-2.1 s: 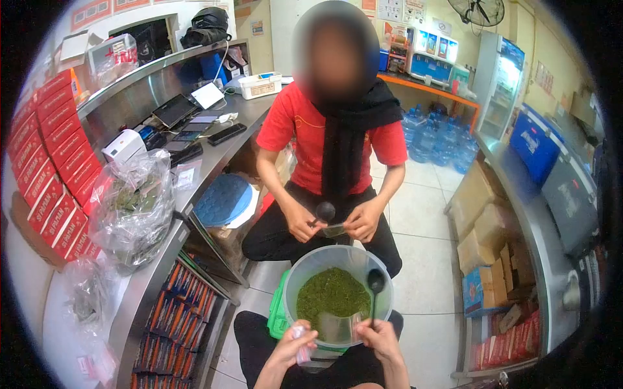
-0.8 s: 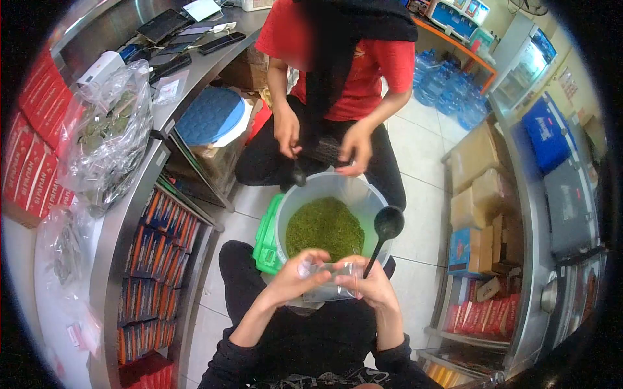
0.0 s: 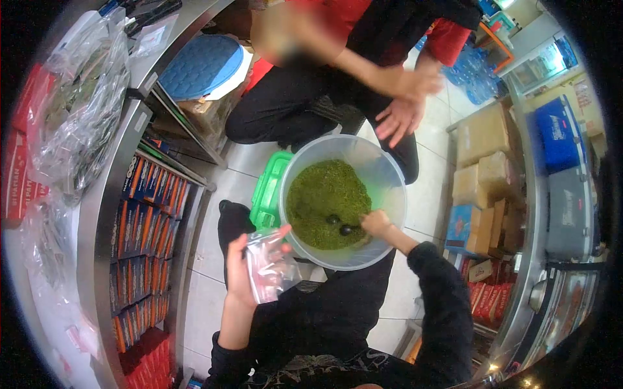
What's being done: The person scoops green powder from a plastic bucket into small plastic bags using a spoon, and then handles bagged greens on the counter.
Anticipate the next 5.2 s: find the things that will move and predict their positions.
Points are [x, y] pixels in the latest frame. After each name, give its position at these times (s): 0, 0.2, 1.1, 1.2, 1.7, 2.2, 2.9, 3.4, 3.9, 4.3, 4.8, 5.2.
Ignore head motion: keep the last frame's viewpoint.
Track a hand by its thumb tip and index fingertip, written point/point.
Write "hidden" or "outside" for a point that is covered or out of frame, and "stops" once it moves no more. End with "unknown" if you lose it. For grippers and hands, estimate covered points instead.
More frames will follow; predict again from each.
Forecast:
long black plastic spoon: [356, 228] [364, 233] [370, 214] [372, 214] [380, 194] [373, 230] [310, 269] [282, 310] [335, 249] [338, 241] [376, 246] [332, 234]
bundle of empty small plastic bags: [260, 267] [252, 267] [324, 215] [322, 215] [347, 227] [328, 245] [300, 293] [278, 328] [312, 283] [309, 269] [325, 282] [345, 285]
small clear zip bag: [279, 265] [268, 254] [335, 212] [333, 212] [360, 223] [359, 242] hidden hidden hidden hidden hidden hidden
small clear zip bag: hidden hidden hidden hidden hidden hidden hidden hidden [331, 283] [328, 262] [348, 251] [360, 264]
left hand: [244, 233]/[283, 227] [233, 230]/[276, 222] [348, 222]/[337, 189] [346, 219]/[334, 184] [372, 230]/[361, 196] [344, 234]/[349, 232] unknown
right hand: [368, 226]/[367, 225] [379, 227]/[380, 223] [413, 231]/[398, 217] [413, 241]/[402, 225] [368, 223]/[378, 211] [374, 236]/[370, 237] [288, 297]/[280, 269] [285, 315]/[291, 307] [344, 283]/[344, 276] [345, 275]/[343, 271] [360, 278]/[361, 277] [359, 262]/[370, 248]

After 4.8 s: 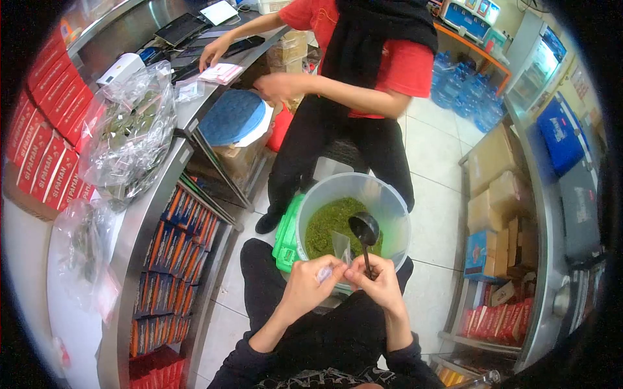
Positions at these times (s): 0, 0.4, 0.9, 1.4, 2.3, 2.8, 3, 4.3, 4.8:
long black plastic spoon: [365, 245] [332, 241] [394, 218] [334, 258] [369, 213] [391, 265] [381, 231] [316, 245] [321, 239]
bundle of empty small plastic bags: [323, 274] [343, 283] [321, 264] [265, 257] [326, 233] [320, 222] [348, 230] [159, 287] [126, 274]
small clear zip bag: [342, 249] [356, 265] [348, 258] [273, 252] [335, 233] [331, 218] [358, 227] [180, 271] hidden
left hand: [343, 268]/[339, 272] [354, 280]/[347, 279] [343, 264]/[317, 216] [287, 260]/[272, 227] [345, 241]/[334, 214] [346, 229]/[334, 200] [369, 240]/[358, 209] [163, 267]/[162, 267] [118, 250]/[117, 247]
right hand: [353, 272]/[354, 272] [355, 265]/[363, 251] [360, 267]/[363, 243] [347, 261]/[343, 260] [404, 218]/[394, 213] [406, 278]/[402, 261] [381, 258]/[394, 235] [290, 262]/[279, 258] [289, 267]/[284, 259]

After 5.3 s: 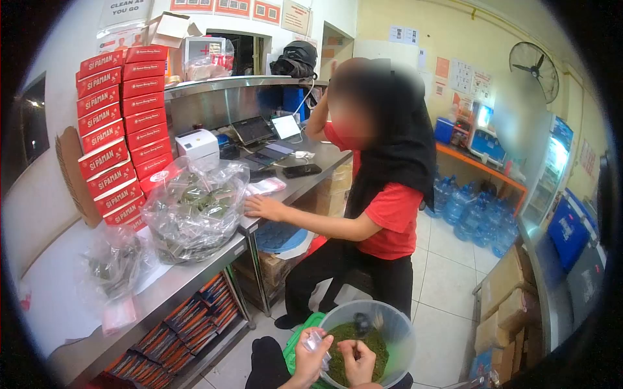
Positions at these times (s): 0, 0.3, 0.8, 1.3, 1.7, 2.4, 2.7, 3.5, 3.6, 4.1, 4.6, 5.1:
long black plastic spoon: [359, 335] [344, 332] [362, 328] [348, 344] [409, 337] [390, 350] [375, 353] [350, 368] [347, 374] [352, 361] [365, 357] [389, 354]
bundle of empty small plastic bags: [312, 342] [319, 347] [325, 348] [325, 357] [269, 388] hidden hidden [326, 386] [335, 388] [333, 384] [331, 380] [329, 376]
small clear zip bag: [324, 356] [330, 361] [337, 353] [337, 370] [377, 351] [365, 366] [349, 370] [345, 382] outside [359, 363] [360, 375] [362, 386]
left hand: [330, 338]/[321, 330] [332, 343]/[327, 338] [333, 343]/[331, 339] [340, 357]/[336, 355] outside/[314, 384] outside outside [342, 383]/[340, 386] [353, 387]/outside [361, 381]/[356, 373] [360, 376]/[358, 373] [353, 379]/[351, 375]
right hand: [343, 344]/[341, 342] [334, 355]/[335, 357] [340, 355]/[345, 349] [345, 364]/[343, 361] [384, 358]/[383, 358] [369, 371]/[367, 372] [355, 377]/[353, 376] outside/[344, 387] outside/[344, 388] [370, 374]/[374, 371] [373, 379]/[375, 371] [369, 388]/[371, 374]

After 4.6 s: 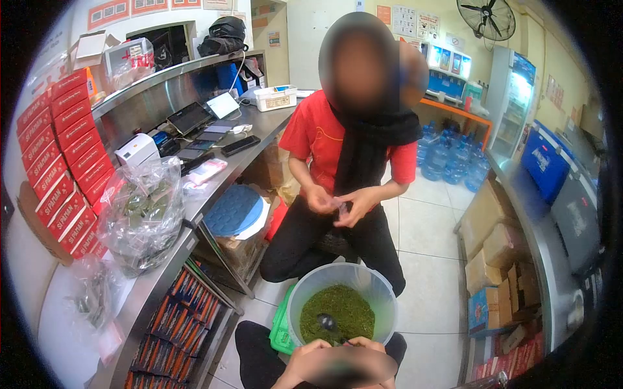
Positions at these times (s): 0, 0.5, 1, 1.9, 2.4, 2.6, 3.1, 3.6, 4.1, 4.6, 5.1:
long black plastic spoon: [334, 330] [356, 326] [368, 329] [331, 337] [324, 340] [329, 338] [335, 335] [339, 338] [341, 337] [339, 333] [363, 320]
bundle of empty small plastic bags: [300, 361] [300, 356] [314, 359] [318, 360] [315, 360] [315, 360] [317, 361] [318, 363] [319, 362] [316, 361] [306, 355]
small clear zip bag: [331, 351] [336, 363] [334, 358] [329, 350] [329, 353] [331, 351] [336, 350] [339, 352] [341, 350] [340, 349] [328, 349]
left hand: [333, 352]/[331, 348] [325, 356]/[325, 351] [329, 350]/[326, 343] [335, 359]/[329, 361] [331, 358]/[326, 360] [332, 358]/[326, 360] [332, 360]/[326, 362] [334, 364]/[327, 365] [334, 363]/[327, 365] [331, 363]/[324, 363] [315, 356]/[321, 343]
right hand: [348, 352]/[349, 343] [342, 365]/[342, 348] [369, 350]/[372, 339] [335, 358]/[335, 341] [327, 357]/[330, 341] [331, 359]/[333, 342] [336, 357]/[340, 342] [341, 359]/[343, 345] [343, 359]/[344, 344] [341, 356]/[342, 339] [362, 342]/[365, 336]

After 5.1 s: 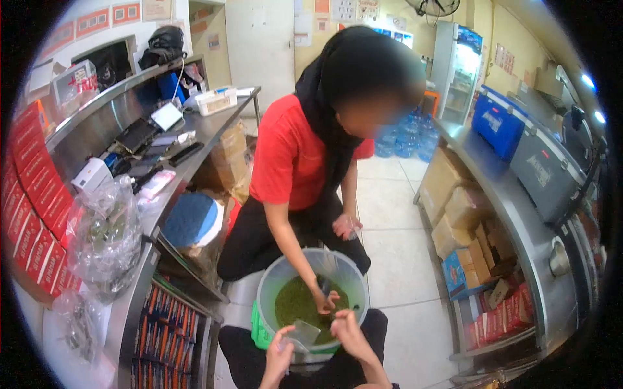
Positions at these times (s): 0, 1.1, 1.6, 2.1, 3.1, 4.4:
long black plastic spoon: [329, 301] [272, 334] [266, 331] [267, 335] [260, 337] [309, 319]
bundle of empty small plastic bags: [283, 345] [272, 351] [272, 352] [270, 353] [264, 356] [298, 348]
small clear zip bag: [303, 336] [284, 357] [280, 356] [282, 359] [281, 357] [310, 345]
left hand: [292, 345]/[294, 331] [281, 336]/[284, 337] [274, 332]/[279, 332] [273, 336]/[277, 337] [268, 338]/[272, 339] [303, 350]/[297, 341]
right hand: [333, 322]/[336, 316] [326, 323]/[314, 319] [388, 313]/[363, 311] [409, 297]/[369, 319] [331, 188]/[310, 226] [317, 346]/[315, 331]

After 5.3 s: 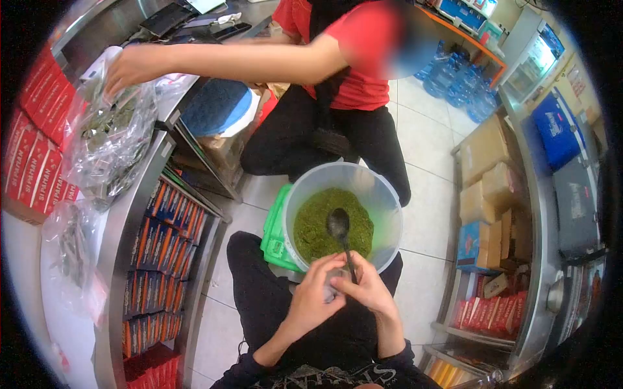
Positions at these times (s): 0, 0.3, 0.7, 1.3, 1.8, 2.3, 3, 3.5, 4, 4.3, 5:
long black plastic spoon: [346, 246] [372, 216] [333, 258] [370, 247] [356, 234] [387, 237] [334, 288] [296, 281] [327, 266] [291, 275] [318, 258]
bundle of empty small plastic bags: [330, 290] [260, 279] [256, 277] [296, 259] [321, 241] [349, 264] [257, 305] hidden hidden hidden [293, 278]
small clear zip bag: [339, 279] [271, 271] [265, 269] [307, 252] [329, 238] [362, 259] [285, 314] hidden hidden hidden hidden
smaller clear bag of green sachets: [70, 248] [70, 248] [70, 248] [70, 248] [70, 248] [70, 248] [70, 248] [70, 248] [65, 244] [55, 256] [54, 267]
left hand: [345, 294]/[340, 257] [291, 281]/[268, 249] [280, 273]/[259, 245] [317, 262]/[307, 232] [342, 246]/[329, 217] [377, 266]/[361, 233] [273, 296]/[272, 293] [38, 281]/[42, 286] [46, 216]/[37, 205] [29, 224]/[23, 215] [302, 261]/[294, 252]
right hand: [337, 280]/[337, 261] [378, 238]/[376, 225] [345, 259]/[341, 260] [400, 240]/[384, 237] [395, 252]/[380, 237] [361, 259]/[368, 250] [283, 292]/[283, 288] [289, 307]/[281, 292] [324, 286]/[319, 273] [291, 294]/[286, 285] [311, 291]/[318, 279]

